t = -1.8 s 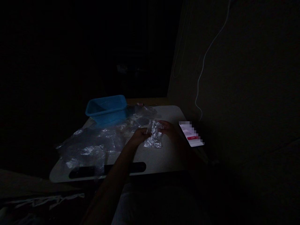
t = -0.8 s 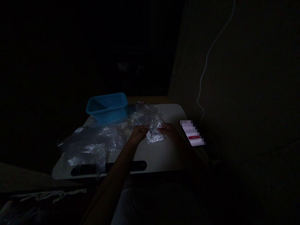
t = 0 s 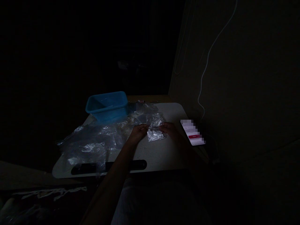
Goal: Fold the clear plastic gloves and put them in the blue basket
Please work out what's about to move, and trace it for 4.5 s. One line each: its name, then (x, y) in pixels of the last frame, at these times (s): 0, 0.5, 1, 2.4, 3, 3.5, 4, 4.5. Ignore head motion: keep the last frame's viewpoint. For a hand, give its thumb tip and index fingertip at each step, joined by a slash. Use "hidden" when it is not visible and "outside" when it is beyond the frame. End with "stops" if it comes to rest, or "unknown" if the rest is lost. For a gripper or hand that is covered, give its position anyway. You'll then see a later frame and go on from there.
left hand: (149, 129)/(148, 130) (149, 128)/(148, 130) (148, 129)/(148, 130) (146, 128)/(148, 129) (146, 126)/(147, 128) (149, 127)/(147, 127) (147, 126)/(147, 123) (148, 126)/(147, 128)
right hand: (159, 127)/(162, 130) (159, 127)/(160, 130) (160, 127)/(160, 129) (160, 128)/(158, 128) (161, 125)/(159, 129) (160, 127)/(158, 124) (161, 127)/(158, 123) (160, 126)/(158, 127)

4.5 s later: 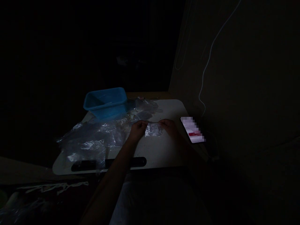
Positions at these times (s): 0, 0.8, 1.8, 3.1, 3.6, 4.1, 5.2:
left hand: (147, 123)/(147, 125) (146, 123)/(147, 125) (155, 133)/(152, 125) stops
right hand: (159, 123)/(158, 124) (160, 123)/(158, 125) (168, 119)/(165, 115) (153, 134)/(152, 126) (154, 133)/(154, 126) (157, 131)/(159, 124) (161, 125)/(160, 120)

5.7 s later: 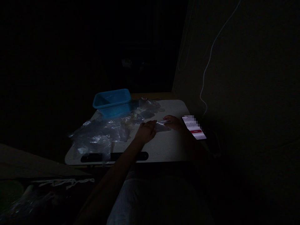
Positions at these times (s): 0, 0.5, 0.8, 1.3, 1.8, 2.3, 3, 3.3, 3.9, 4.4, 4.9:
clear plastic glove: (160, 126) (158, 125) (157, 126) (157, 128) (156, 130) (155, 129) (154, 127) (155, 126) (154, 125) stops
left hand: (155, 130)/(156, 121) (153, 125)/(152, 127) (151, 126)/(151, 119) (152, 125)/(153, 121) (151, 124)/(153, 127) (148, 123)/(150, 124) (147, 122)/(149, 123) (148, 122)/(149, 125) (147, 122)/(148, 125) (148, 121)/(149, 124) (149, 122)/(148, 127)
right hand: (165, 124)/(162, 120) (161, 123)/(160, 116) (162, 123)/(161, 115) (158, 124)/(156, 121) (156, 126)/(155, 127) (158, 123)/(158, 125) stops

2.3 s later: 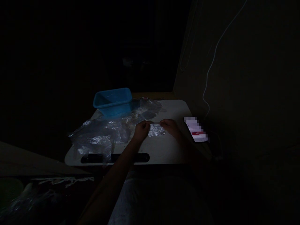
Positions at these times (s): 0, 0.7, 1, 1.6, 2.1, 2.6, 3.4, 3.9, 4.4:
clear plastic glove: (156, 129) (156, 128) (156, 127) (156, 126) (156, 124) (155, 124) (155, 122) stops

